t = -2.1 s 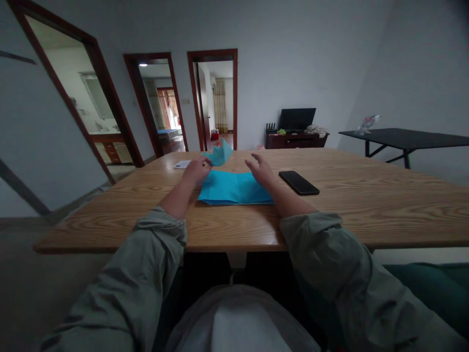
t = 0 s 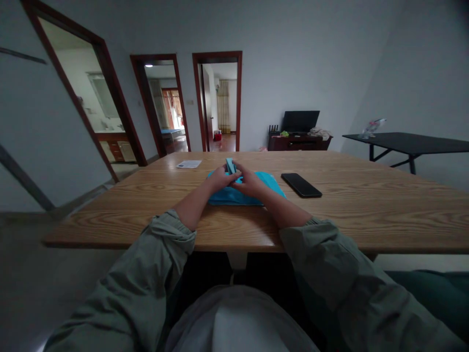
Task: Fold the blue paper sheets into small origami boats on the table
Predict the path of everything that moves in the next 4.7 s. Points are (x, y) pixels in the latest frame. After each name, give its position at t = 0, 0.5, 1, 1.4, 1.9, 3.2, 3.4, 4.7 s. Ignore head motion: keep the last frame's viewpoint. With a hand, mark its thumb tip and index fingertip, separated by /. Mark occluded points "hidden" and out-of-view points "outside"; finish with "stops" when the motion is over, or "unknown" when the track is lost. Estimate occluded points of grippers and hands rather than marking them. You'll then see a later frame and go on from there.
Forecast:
light blue creased origami paper: (231, 167) (236, 167) (237, 170) (235, 174) (231, 173) (234, 182) (233, 182) (233, 169)
left hand: (240, 173)/(237, 171) (242, 172)/(240, 168) (231, 171)/(235, 159) (229, 176)/(233, 168) (231, 179)/(228, 163) (229, 181)/(229, 178) (229, 179)/(229, 176) (227, 167)/(224, 157)
right hand: (230, 184)/(231, 160) (239, 174)/(236, 157) (245, 170)/(239, 161) (244, 176)/(237, 169) (237, 181)/(234, 170) (245, 187)/(244, 188) (245, 188)/(243, 188) (241, 174)/(241, 173)

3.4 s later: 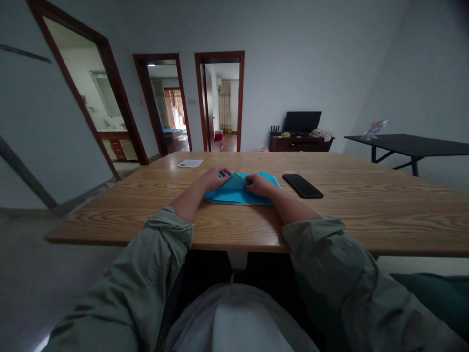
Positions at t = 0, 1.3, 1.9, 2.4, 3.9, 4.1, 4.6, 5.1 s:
light blue creased origami paper: (234, 182) (234, 168) (236, 163) (238, 162) (237, 164) stops
left hand: (231, 179)/(231, 176) (229, 167)/(226, 157) (237, 177)/(233, 171) (233, 170)/(230, 167) (241, 173)/(239, 160) (235, 173)/(236, 169) (225, 170)/(227, 163) (221, 169)/(226, 164)
right hand: (246, 188)/(245, 188) (243, 174)/(242, 173) (245, 169)/(245, 168) (243, 173)/(246, 168) (235, 176)/(229, 172) (238, 173)/(234, 175) (248, 170)/(243, 168) (252, 173)/(245, 164)

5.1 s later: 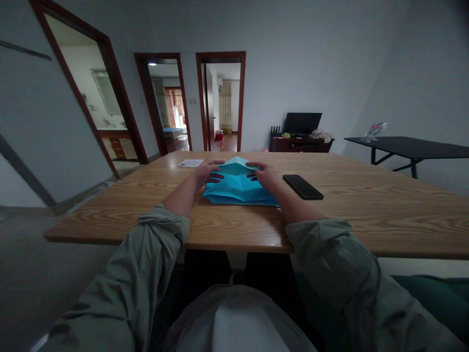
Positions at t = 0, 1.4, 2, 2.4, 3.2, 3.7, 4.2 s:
light blue creased origami paper: (237, 166) (232, 171) (231, 176) (231, 175) (231, 169) (236, 163) (240, 163)
left hand: (221, 169)/(226, 163) (236, 170)/(234, 167) (230, 160)/(227, 159) (225, 158)/(218, 157) (220, 150)/(215, 156) (223, 156)/(223, 158) (226, 166)/(224, 157)

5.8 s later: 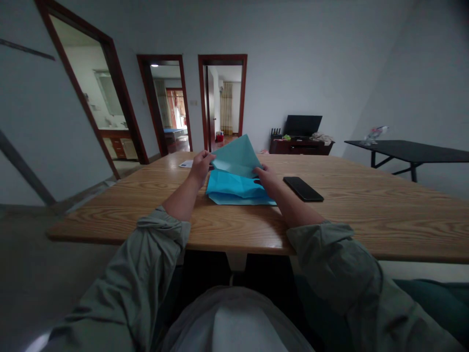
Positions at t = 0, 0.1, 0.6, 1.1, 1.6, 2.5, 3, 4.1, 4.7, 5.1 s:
left hand: (216, 156)/(211, 160) (214, 154)/(212, 159) (214, 157)/(214, 163) (212, 156)/(213, 164) (212, 162)/(211, 165) (214, 167)/(213, 164) (214, 166)/(213, 162) (214, 164)/(211, 161) (220, 172)/(220, 164) (219, 167)/(219, 166)
right hand: (254, 170)/(254, 170) (254, 170)/(255, 169) (258, 170)/(257, 172) (255, 172)/(253, 174) (252, 173)/(250, 178) (258, 168)/(258, 171) (255, 171)/(259, 168) (256, 170)/(255, 167) (260, 165)/(260, 162) (256, 167)/(256, 168)

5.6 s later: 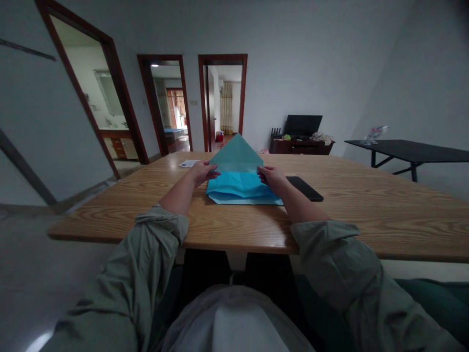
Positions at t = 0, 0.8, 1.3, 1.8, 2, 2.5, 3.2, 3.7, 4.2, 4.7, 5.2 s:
light blue creased origami paper: (237, 156) (236, 162) (236, 165) (237, 157) (237, 164) (235, 167) (236, 165) (235, 167) (239, 169) (231, 162) (237, 159)
left hand: (218, 167)/(218, 166) (220, 172)/(215, 175) (220, 172)/(211, 176) (217, 170)/(215, 172) (217, 168)/(214, 170) (222, 166)/(220, 163) (221, 165)/(219, 163) (220, 167)/(220, 164) (222, 168)/(222, 165) (215, 165)/(215, 161) (223, 160)/(222, 158)
right hand: (257, 168)/(259, 171) (256, 171)/(257, 177) (257, 172)/(258, 177) (255, 170)/(259, 175) (254, 172)/(259, 177) (251, 179)/(255, 183) (260, 163)/(256, 167) (255, 167)/(248, 172) (255, 168)/(256, 163) (254, 171)/(261, 153) (245, 179)/(243, 168)

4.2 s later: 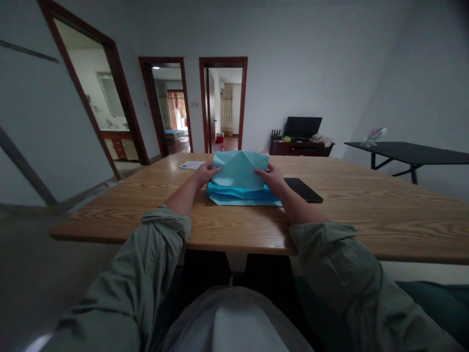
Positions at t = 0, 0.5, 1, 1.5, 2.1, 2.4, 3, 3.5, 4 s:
light blue creased origami paper: (240, 170) (232, 164) (237, 160) (235, 163) (242, 156) (241, 169) (241, 182) (242, 172) (241, 161)
stack of blue paper sheets: (243, 197) (243, 197) (243, 197) (243, 197) (243, 197) (243, 197) (243, 197) (246, 196) (240, 179)
left hand: (223, 170)/(223, 167) (216, 166)/(216, 163) (224, 161)/(223, 159) (219, 154)/(226, 160) (228, 163)/(227, 164) (215, 174)/(212, 171) (218, 186)/(214, 178) (218, 176)/(214, 165) (214, 158)/(212, 154)
right hand: (255, 170)/(256, 164) (254, 172)/(261, 155) (245, 181)/(244, 170) (249, 178)/(247, 174) (257, 162)/(258, 163) (267, 173)/(270, 175) (266, 185)/(273, 180) (266, 172)/(266, 166) (269, 164)/(271, 159)

